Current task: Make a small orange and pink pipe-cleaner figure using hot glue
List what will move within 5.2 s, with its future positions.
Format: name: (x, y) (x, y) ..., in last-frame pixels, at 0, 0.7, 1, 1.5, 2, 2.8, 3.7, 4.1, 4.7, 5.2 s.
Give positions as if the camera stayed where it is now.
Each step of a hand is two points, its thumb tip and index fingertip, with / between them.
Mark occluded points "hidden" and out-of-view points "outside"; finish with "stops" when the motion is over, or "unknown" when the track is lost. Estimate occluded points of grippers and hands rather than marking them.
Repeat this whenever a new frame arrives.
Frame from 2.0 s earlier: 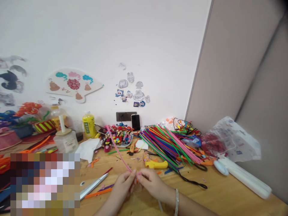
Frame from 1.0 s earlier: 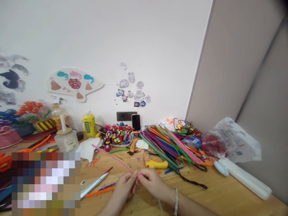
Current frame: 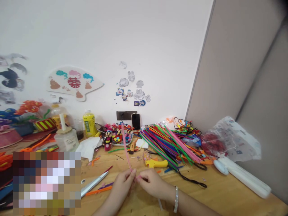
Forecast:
pink pipe cleaner: (127, 158) (125, 160) (126, 159) (126, 159) (127, 161) (124, 162) (130, 162) (140, 171) (129, 162) (132, 164)
left hand: (138, 169)/(133, 182) (137, 167)/(134, 180) (139, 169)/(135, 184) (138, 169)/(136, 184) (138, 169)/(136, 183) (137, 168)/(135, 185) (139, 172)/(139, 187) (141, 176)/(140, 196) (137, 167)/(136, 182) (139, 172)/(134, 185)
right hand: (137, 178)/(145, 185) (137, 174)/(136, 183) (138, 177)/(141, 186) (138, 180)/(140, 188) (138, 177)/(140, 185) (137, 178)/(138, 185) (138, 181)/(139, 185) (140, 186)/(141, 192) (139, 175)/(143, 183) (138, 185)/(140, 189)

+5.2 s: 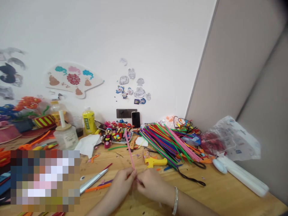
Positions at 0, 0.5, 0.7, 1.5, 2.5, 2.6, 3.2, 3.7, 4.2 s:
pink pipe cleaner: (132, 161) (127, 162) (128, 161) (136, 156) (145, 159) (147, 158) (144, 177) (136, 171) (144, 184)
left hand: (139, 170)/(134, 183) (135, 164)/(133, 180) (136, 165)/(133, 179) (137, 169)/(136, 180) (140, 174)/(140, 182) (140, 171)/(140, 181) (136, 163)/(134, 172) (141, 171)/(139, 178) (137, 165)/(136, 174)
right hand: (137, 182)/(139, 187) (137, 174)/(139, 176) (137, 175)/(138, 180) (136, 174)/(139, 181) (139, 165)/(140, 167) (140, 164)/(141, 166) (139, 170)/(135, 171) (137, 169)/(138, 169) (135, 172)/(133, 168)

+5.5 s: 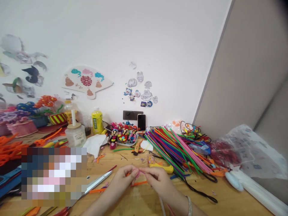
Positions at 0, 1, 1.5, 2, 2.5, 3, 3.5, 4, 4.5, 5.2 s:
pink pipe cleaner: (140, 171) (136, 184) (141, 169) (137, 171) (135, 181) (146, 166) (145, 171) (143, 175) (141, 173) (141, 171)
left hand: (141, 169)/(137, 180) (139, 168)/(137, 179) (140, 166)/(138, 174) (136, 164)/(135, 174) (137, 164)/(136, 175) (143, 177)/(140, 165) (139, 177)/(137, 155) (144, 180)/(146, 179) (143, 176)/(145, 177) (144, 172)/(142, 173)
right hand: (144, 173)/(138, 170) (136, 186)/(134, 168) (142, 175)/(137, 164) (138, 184)/(134, 168) (136, 185)/(133, 169) (147, 165)/(144, 167) (145, 169)/(142, 167) (146, 174)/(138, 167) (145, 182)/(137, 165) (145, 174)/(139, 167)

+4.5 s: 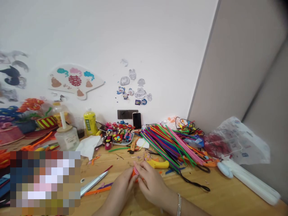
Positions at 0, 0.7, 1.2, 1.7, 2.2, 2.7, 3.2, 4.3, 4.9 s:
pink pipe cleaner: (136, 171) (136, 169) (140, 177) (138, 178) (137, 183) (138, 181) (136, 175) (169, 169) (131, 172)
orange pipe-cleaner coil: (134, 173) (128, 173) (130, 173) (129, 173) (130, 175) (127, 172) (124, 170) (126, 172) (120, 170)
left hand: (138, 173)/(141, 174) (139, 170)/(138, 171) (141, 171)/(140, 179) (141, 173)/(142, 173) (140, 173)/(141, 174) (139, 171)/(136, 172) (136, 168)/(134, 167) (137, 168)/(132, 179) (132, 164)/(129, 173)
right hand: (141, 179)/(132, 163) (140, 172)/(134, 166) (141, 172)/(135, 172) (140, 176)/(137, 179) (136, 184)/(138, 183) (137, 183)/(142, 183) (138, 178)/(139, 181) (140, 173)/(136, 175) (135, 186)/(128, 170)

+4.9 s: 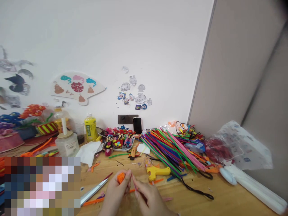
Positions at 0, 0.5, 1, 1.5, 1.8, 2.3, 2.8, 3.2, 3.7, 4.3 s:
pink pipe cleaner: (132, 179) (135, 176) (172, 174) (139, 184) (136, 180) (138, 183) (136, 184) (133, 186) (136, 171) (136, 179)
orange pipe-cleaner coil: (121, 178) (122, 174) (126, 179) (126, 179) (126, 179) (130, 186) (124, 178) (121, 180) (129, 176) (132, 181)
left hand: (133, 171)/(130, 181) (133, 168)/(133, 175) (139, 181)/(136, 183) unknown
right hand: (136, 195)/(130, 178) (141, 183)/(133, 179) (141, 186)/(141, 188) (143, 183)/(138, 185) (140, 186)/(137, 183) (141, 183)/(138, 185) (137, 193)/(132, 178) (132, 199)/(129, 175) (142, 180)/(136, 167) (146, 183)/(135, 168)

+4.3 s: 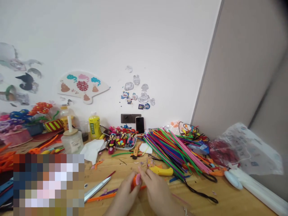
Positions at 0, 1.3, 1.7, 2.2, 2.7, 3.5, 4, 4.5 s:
pink pipe cleaner: (139, 178) (145, 182) (145, 181) (142, 185) stops
orange pipe-cleaner coil: (135, 181) hidden (131, 176) stops
yellow hot glue gun: (158, 171) (158, 171) (153, 169) (164, 158) (158, 166) stops
right hand: (148, 183)/(138, 167) (148, 177)/(142, 169) (160, 171)/(154, 165) (162, 159)/(160, 166) (155, 170)/(154, 171) (155, 170)/(153, 169) (156, 168)/(156, 174) (156, 169)/(158, 173)

